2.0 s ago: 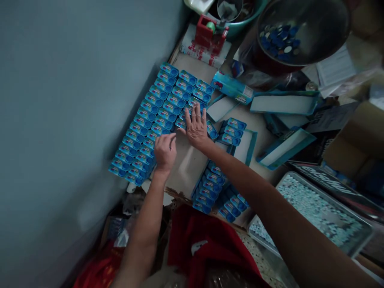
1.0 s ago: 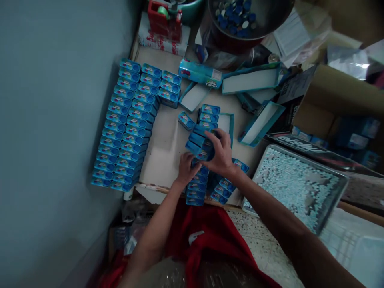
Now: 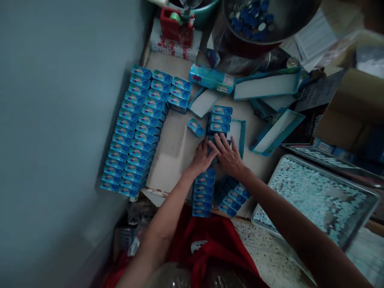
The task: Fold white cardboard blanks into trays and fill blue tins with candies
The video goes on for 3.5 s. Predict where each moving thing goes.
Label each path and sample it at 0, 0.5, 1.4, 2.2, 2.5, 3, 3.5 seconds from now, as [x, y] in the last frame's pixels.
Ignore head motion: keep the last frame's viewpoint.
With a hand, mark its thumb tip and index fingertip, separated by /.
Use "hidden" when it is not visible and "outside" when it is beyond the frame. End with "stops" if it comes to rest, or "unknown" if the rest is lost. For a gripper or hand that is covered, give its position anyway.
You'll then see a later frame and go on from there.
bunch of blue tins: [179, 93] [179, 93] [250, 126] [241, 129] [242, 129] [248, 121] [248, 121]
teal and white cardboard tray: [237, 135] [237, 135] [236, 141] [237, 150] stops
left hand: [216, 148]/[209, 137] [193, 153]/[192, 152] [237, 163]/[240, 161] unknown
right hand: [212, 158]/[207, 141] [194, 116]/[198, 86] [248, 136]/[265, 108] [233, 137]/[236, 123] [235, 145]/[235, 126] [135, 202]/[143, 177] [129, 193]/[126, 172]

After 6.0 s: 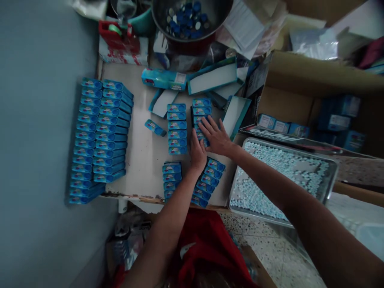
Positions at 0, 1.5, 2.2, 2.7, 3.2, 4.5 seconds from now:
bunch of blue tins: [178, 142] [178, 142] [178, 142] [188, 151] [195, 166] hidden
bunch of blue tins: [202, 137] hidden [187, 157] [187, 157] hidden hidden
bunch of blue tins: [105, 170] [105, 170] [105, 170] [105, 170] [105, 170] [146, 154]
teal and white cardboard tray: [235, 116] [136, 184] [141, 190] stops
teal and white cardboard tray: [212, 78] [161, 149] [152, 156] [152, 156] [152, 156] [153, 168]
tray packed with blue tins: [172, 179] [172, 179] [177, 187] [190, 182] [202, 192] [202, 192]
left hand: [203, 138]/[196, 127] [143, 198]/[142, 196] [176, 191]/[170, 182] [196, 190]/[182, 174] [166, 190]/[168, 183] [157, 182]/[158, 175]
right hand: [201, 145]/[198, 124] [161, 122]/[157, 123] [162, 129]/[169, 127] [181, 136]/[185, 135] [156, 134]/[164, 133] [150, 163]/[143, 141]

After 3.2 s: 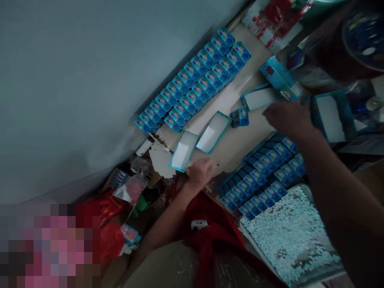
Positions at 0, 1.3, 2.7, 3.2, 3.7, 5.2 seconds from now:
bunch of blue tins: [179, 117] [221, 126] [225, 123] stops
bunch of blue tins: [196, 98] [196, 98] [190, 99] [189, 106] [227, 127] [214, 140]
teal and white cardboard tray: [184, 150] [184, 150] [182, 140] [185, 140] [184, 143] [181, 133]
teal and white cardboard tray: [214, 132] [210, 140] [208, 140] [208, 140] [208, 140] [211, 136]
left hand: [214, 165]/[214, 160] [202, 153]/[205, 148] [173, 140]/[176, 134] [177, 139]/[174, 131] [174, 144]/[176, 143] [204, 141]/[205, 135]
right hand: [246, 116]/[248, 120] [216, 135]/[230, 113] [184, 111]/[193, 95] [187, 117]/[192, 93] [215, 144]/[242, 124] [205, 151]/[207, 135]

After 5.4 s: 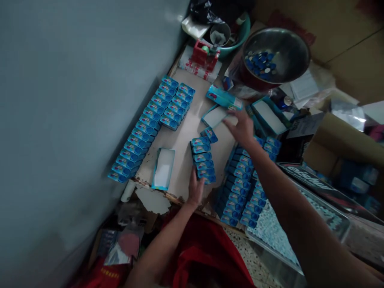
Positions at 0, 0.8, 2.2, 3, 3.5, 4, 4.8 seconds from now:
bunch of blue tins: [205, 172] [216, 175] stops
bunch of blue tins: [173, 116] [172, 118] [168, 159] [168, 159] [168, 159] [168, 152] [196, 180]
bunch of blue tins: [184, 96] [184, 96] [181, 103] [174, 184] [171, 177] [170, 177] [194, 205]
teal and white cardboard tray: [164, 169] [166, 170] [173, 174] [170, 180] [170, 173] [167, 167] [194, 193]
teal and white cardboard tray: [201, 162] [210, 165] stops
teal printed cardboard tray: [224, 98] [224, 98] [224, 98] [224, 98] [224, 98] [224, 98] [225, 79]
left hand: [203, 178]/[196, 168] [160, 179]/[155, 173] [166, 183]/[159, 175] [164, 204]/[162, 191] [166, 184]/[165, 173] [170, 152]/[161, 142] [180, 150]/[180, 148]
right hand: [222, 122]/[226, 115] [165, 134]/[168, 114] [173, 104]/[185, 90] [175, 198]/[169, 185] [169, 186]/[162, 173] [212, 129]/[213, 116] [242, 81]/[246, 80]

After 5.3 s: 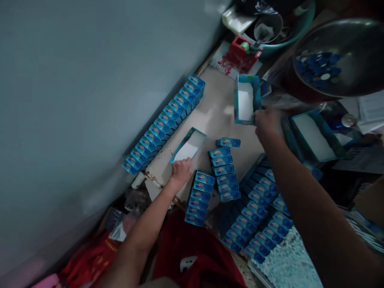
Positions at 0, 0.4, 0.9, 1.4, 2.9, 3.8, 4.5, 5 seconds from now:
bunch of blue tins: [135, 161] [135, 161] [137, 166] [133, 165] [180, 153] stops
bunch of blue tins: [150, 141] [150, 141] [150, 141] [150, 141] [154, 143] [146, 153] [180, 177] [179, 177]
teal and white cardboard tray: [188, 147] [180, 168] [180, 168] [180, 168] [180, 168] [180, 168] [176, 171] [178, 167]
teal printed cardboard tray: [231, 102] [208, 118] stops
left hand: [190, 164]/[190, 163] [154, 173]/[154, 171] [139, 152]/[142, 150] [133, 153]/[136, 152] [149, 138]/[148, 132] [134, 147]/[138, 141] [170, 192]/[170, 177] [175, 173]/[175, 165]

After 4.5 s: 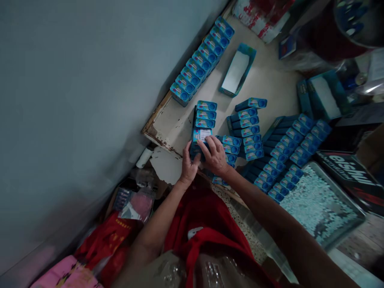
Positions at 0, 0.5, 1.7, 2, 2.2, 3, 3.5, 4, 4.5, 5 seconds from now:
bunch of blue tins: [185, 86] [185, 86] [180, 83] [251, 51] [249, 50] stops
bunch of blue tins: [203, 60] [203, 60] [203, 60] [203, 60] [203, 60] [203, 54] [200, 51] [241, 75] [238, 76] [238, 73]
teal printed cardboard tray: [237, 70] [237, 70] [237, 70] [237, 70] [237, 69] [263, 44] [263, 44] [263, 44] [253, 56] [248, 59]
left hand: [198, 153]/[192, 141] [199, 137]/[194, 131] [171, 74]/[172, 73] [217, 94]/[220, 91] [223, 89]/[225, 91] [203, 50]/[204, 45] [194, 50]/[196, 52] [212, 76]/[209, 75] [228, 87]/[227, 75] [229, 84]/[227, 74]
right hand: [202, 154]/[196, 141] [201, 148]/[198, 130] [176, 98]/[182, 63] [237, 70]/[271, 23] [244, 53]/[265, 25] [216, 68]/[226, 50] [186, 73]/[198, 48] [231, 90]/[244, 55] [233, 87]/[232, 69] [233, 84]/[238, 60]

